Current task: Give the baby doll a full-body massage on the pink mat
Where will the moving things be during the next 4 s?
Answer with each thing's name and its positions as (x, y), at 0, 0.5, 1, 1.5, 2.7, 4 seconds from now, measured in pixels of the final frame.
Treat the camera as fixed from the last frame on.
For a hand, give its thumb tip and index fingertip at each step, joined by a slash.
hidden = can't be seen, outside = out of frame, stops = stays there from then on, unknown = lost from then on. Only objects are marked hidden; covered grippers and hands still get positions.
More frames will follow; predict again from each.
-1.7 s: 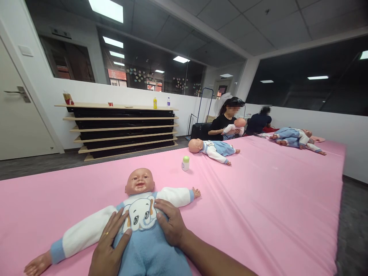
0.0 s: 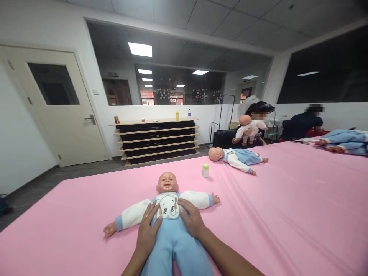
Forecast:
right hand: (180, 211)/(177, 203) (179, 212)/(177, 202) (177, 210)/(176, 199) (178, 212)/(177, 199) (178, 214)/(177, 200) (178, 219)/(177, 201)

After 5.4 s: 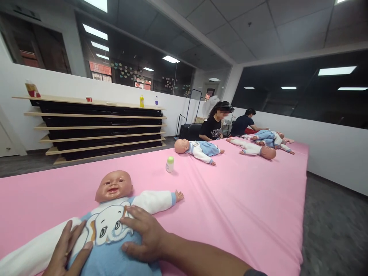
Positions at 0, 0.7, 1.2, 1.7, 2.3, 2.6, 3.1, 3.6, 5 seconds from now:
baby doll in blue and white elephant romper: (110, 239) (111, 240) (120, 235) (103, 244) (111, 240) (110, 239) stops
right hand: (120, 255)/(123, 219) (120, 255)/(123, 219) (133, 241)/(142, 203) unknown

